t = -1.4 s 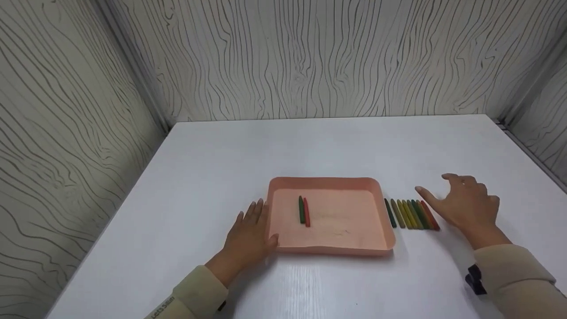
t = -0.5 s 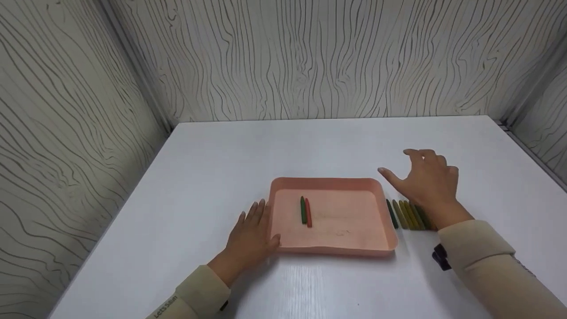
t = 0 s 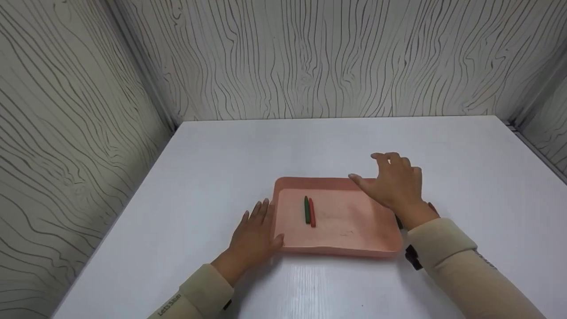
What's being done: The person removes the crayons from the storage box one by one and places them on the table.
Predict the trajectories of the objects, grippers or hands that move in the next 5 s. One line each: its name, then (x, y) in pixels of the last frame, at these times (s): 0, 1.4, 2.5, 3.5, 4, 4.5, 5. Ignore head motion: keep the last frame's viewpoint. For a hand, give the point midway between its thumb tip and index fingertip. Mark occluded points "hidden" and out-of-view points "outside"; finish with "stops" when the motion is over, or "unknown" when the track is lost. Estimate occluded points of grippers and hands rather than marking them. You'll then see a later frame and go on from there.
red crayon: (312, 213) (312, 213) (317, 204) (384, 183) (426, 193) (441, 207) (441, 213)
right hand: (368, 174) (322, 214) (325, 212) (392, 190) (432, 200) (446, 214) (448, 221)

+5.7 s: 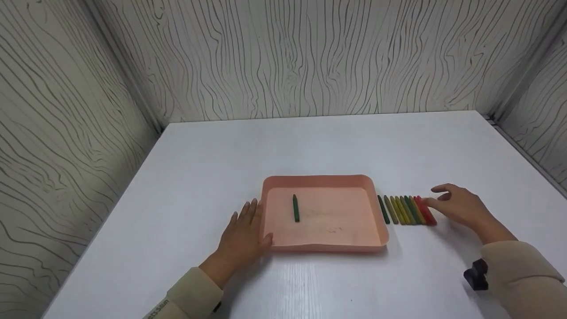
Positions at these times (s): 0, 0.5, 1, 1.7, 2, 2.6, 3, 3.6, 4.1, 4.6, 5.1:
green crayon: (296, 208) (296, 208) (296, 208) (296, 208) (296, 208) (296, 208) (296, 208) (297, 205) (308, 192) (335, 176) (373, 176)
right hand: (433, 203) (431, 186) (394, 173) (338, 180) (322, 188) (306, 202) (301, 208) (303, 213) (312, 196) (340, 183) (379, 182)

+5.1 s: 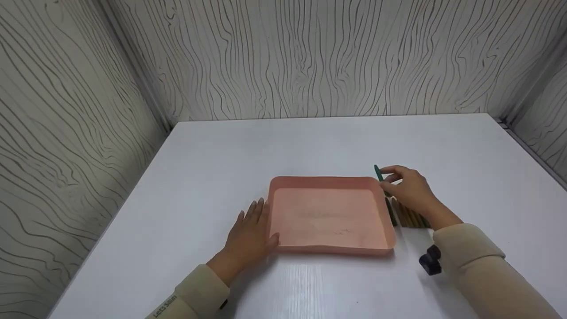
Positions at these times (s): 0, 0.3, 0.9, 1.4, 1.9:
green crayon: (381, 178) (403, 181) (437, 195) (440, 208) (439, 212)
right hand: (387, 184) (409, 187) (441, 201) (444, 213) (444, 216)

